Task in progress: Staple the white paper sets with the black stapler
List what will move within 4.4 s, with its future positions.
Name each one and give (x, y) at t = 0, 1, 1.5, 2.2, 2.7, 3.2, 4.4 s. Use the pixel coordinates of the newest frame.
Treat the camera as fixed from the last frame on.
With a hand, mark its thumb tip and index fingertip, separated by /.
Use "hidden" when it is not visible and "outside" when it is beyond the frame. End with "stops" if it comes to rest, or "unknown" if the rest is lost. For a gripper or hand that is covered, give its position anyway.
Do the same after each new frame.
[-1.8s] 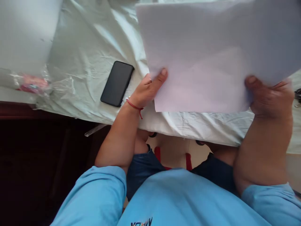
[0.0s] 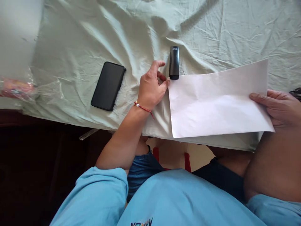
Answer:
stack of white paper sheets: (219, 102) (221, 109) (217, 77) (202, 79) (202, 72) (207, 73) (216, 77)
left hand: (168, 82)/(168, 66) (166, 73)/(165, 69) (162, 86)/(160, 87) (152, 90)/(152, 88) (153, 83)/(147, 96) unknown
right hand: (250, 97)/(247, 93) (253, 99)/(248, 95) (253, 81)/(252, 75) (240, 83)/(241, 73) (240, 77)/(242, 68) (237, 77)/(239, 66) (248, 74)/(252, 66)

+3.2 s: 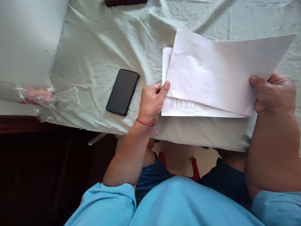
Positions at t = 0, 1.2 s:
stack of white paper sheets: (218, 77) (230, 80)
right hand: (250, 79)/(251, 69) (261, 77)/(264, 68)

